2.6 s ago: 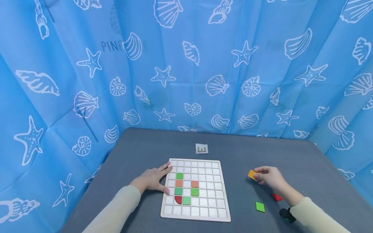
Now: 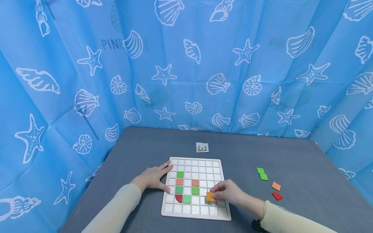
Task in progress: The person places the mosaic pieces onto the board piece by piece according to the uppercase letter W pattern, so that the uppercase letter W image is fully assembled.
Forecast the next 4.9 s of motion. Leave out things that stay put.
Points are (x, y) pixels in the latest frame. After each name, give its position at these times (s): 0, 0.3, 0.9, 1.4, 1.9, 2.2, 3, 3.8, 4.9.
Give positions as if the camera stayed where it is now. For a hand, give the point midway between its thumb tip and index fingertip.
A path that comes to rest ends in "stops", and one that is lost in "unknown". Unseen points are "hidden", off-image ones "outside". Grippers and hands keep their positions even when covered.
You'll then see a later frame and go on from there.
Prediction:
yellow-orange square tile: (210, 197) (205, 198) (199, 200) (196, 200) stops
right hand: (215, 196) (210, 197) (203, 198) (203, 198) (214, 189) (227, 181) (248, 168) (261, 167) unknown

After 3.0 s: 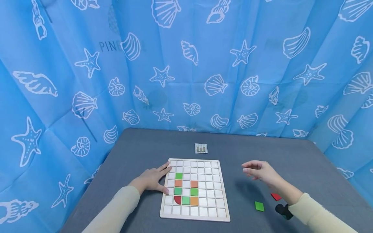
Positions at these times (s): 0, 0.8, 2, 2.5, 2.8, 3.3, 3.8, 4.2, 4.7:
green square tile: (259, 171) (259, 171) hidden (260, 169) (260, 166) (260, 162) (243, 169) (230, 180) (220, 187)
right hand: (246, 169) (259, 168) unknown

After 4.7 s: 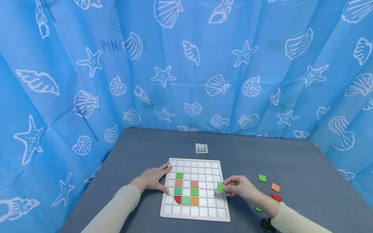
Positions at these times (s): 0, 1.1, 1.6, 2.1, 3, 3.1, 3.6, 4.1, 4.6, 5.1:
green square tile: (221, 188) (208, 198) (205, 201) stops
right hand: (226, 188) (213, 198) (209, 201) (208, 200) (238, 182) (243, 180) (273, 177) (279, 193) (280, 196) (282, 198)

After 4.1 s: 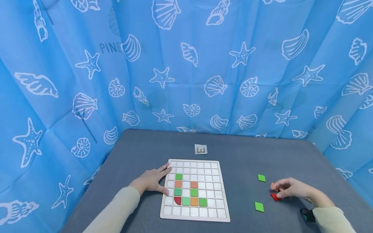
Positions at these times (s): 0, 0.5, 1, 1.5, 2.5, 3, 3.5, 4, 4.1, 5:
red quarter-circle tile: (275, 197) (275, 196) (275, 196) (274, 193) (254, 171) (240, 174) (227, 183) (219, 194) (217, 197) (211, 201)
right hand: (278, 193) (279, 195) (281, 197) (279, 192) (256, 170) (241, 173) (231, 183) (222, 195) (220, 197) (214, 202)

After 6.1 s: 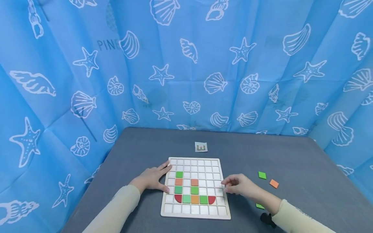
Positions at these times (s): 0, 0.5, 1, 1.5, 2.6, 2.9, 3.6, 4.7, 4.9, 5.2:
green square tile: (259, 206) (259, 206) (259, 206) (260, 203) (244, 183) (238, 178) (227, 179) (214, 191) stops
right hand: (227, 188) (253, 186) (262, 203) (262, 204) (247, 182) (241, 177) (231, 178) (218, 189) stops

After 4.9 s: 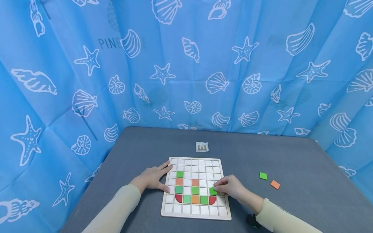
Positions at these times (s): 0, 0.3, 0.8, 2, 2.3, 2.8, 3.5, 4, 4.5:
right hand: (217, 189) (217, 189) (218, 188) (269, 168) (276, 171) (278, 182) (279, 184) (281, 186) unknown

